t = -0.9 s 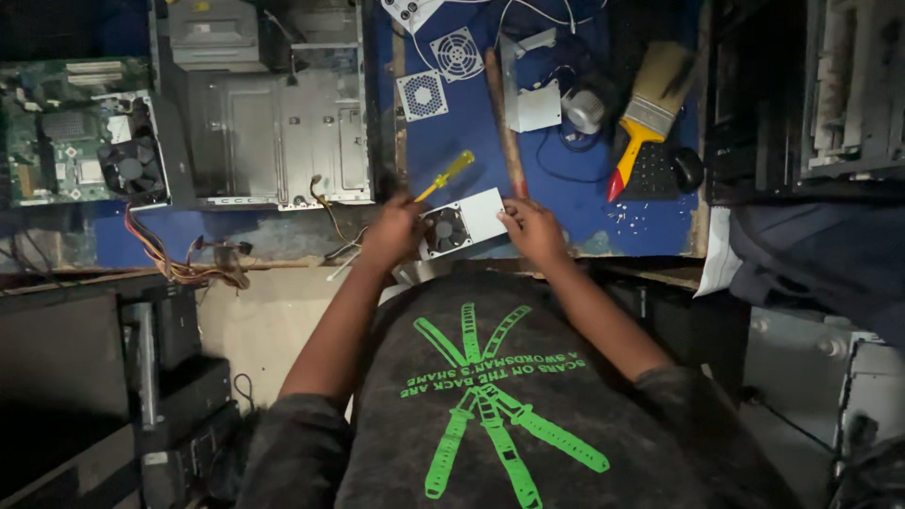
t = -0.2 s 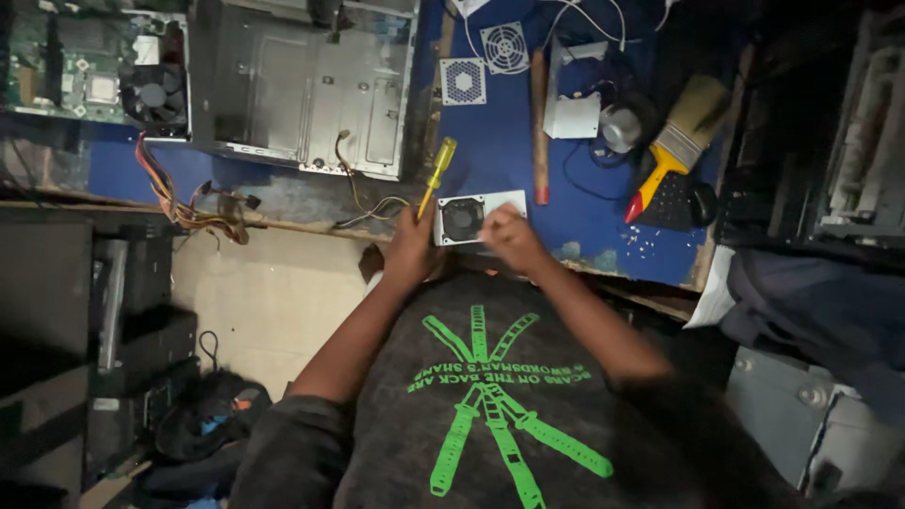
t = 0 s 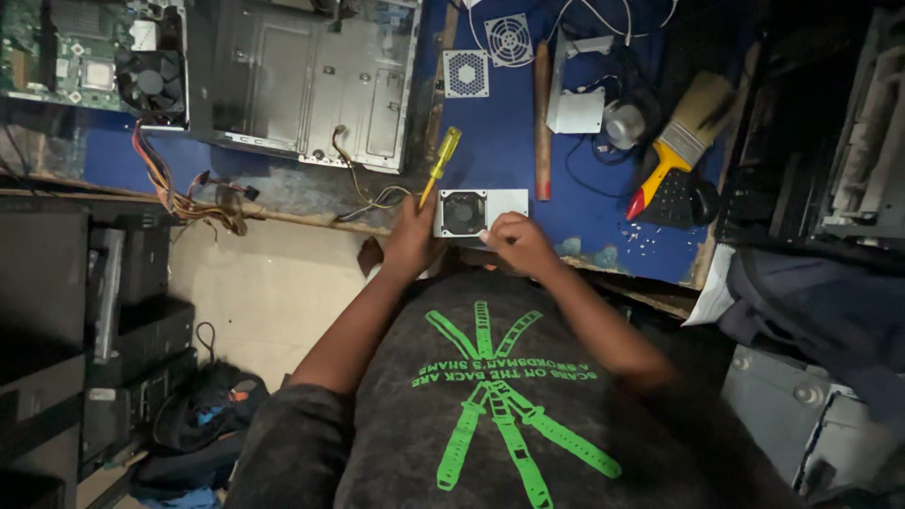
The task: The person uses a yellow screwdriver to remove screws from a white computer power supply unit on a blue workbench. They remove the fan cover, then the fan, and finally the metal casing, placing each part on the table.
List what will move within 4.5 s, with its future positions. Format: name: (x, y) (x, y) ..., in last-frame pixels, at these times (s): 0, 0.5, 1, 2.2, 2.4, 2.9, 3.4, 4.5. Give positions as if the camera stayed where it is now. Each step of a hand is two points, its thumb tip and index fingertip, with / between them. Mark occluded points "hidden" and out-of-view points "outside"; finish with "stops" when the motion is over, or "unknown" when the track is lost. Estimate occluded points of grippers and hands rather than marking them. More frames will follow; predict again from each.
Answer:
right hand: (484, 236)/(493, 246) (475, 246)/(480, 198) (470, 250)/(468, 198) (470, 248)/(476, 232) (463, 245)/(469, 206) (462, 228)/(479, 235) (473, 245)/(485, 192) (467, 250)/(479, 191)

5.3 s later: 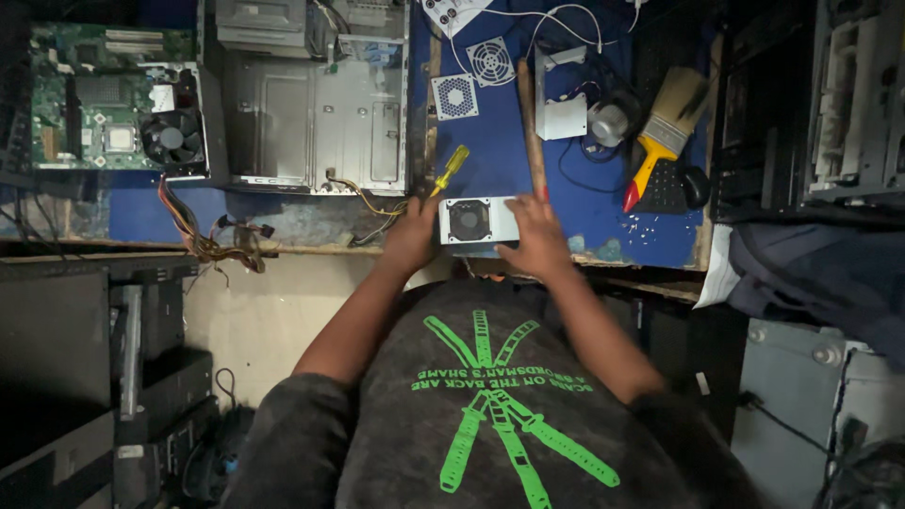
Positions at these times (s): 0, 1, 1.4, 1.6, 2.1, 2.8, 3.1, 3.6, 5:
white power supply unit with fan and cables: (484, 223) (481, 219) (483, 222) (484, 225) (486, 228) (487, 244) (462, 232) (506, 223) (545, 243)
long yellow screwdriver: (428, 201) (322, 256) (281, 242) (285, 243) (287, 247) (314, 236) stops
left hand: (438, 242)/(439, 195) (327, 261)/(325, 251) (327, 230)/(333, 217) (338, 230)/(342, 218) (349, 236)/(353, 216) (378, 236)/(373, 218) (349, 189)/(354, 169) (412, 217)/(367, 196) (520, 238)/(524, 210)
right hand: (500, 251)/(507, 202) (500, 243)/(500, 193) (500, 248)/(504, 197) (502, 250)/(508, 201) (495, 255)/(499, 206) (495, 282)/(510, 222) (473, 274)/(486, 210) (512, 257)/(518, 205) (551, 256)/(564, 217)

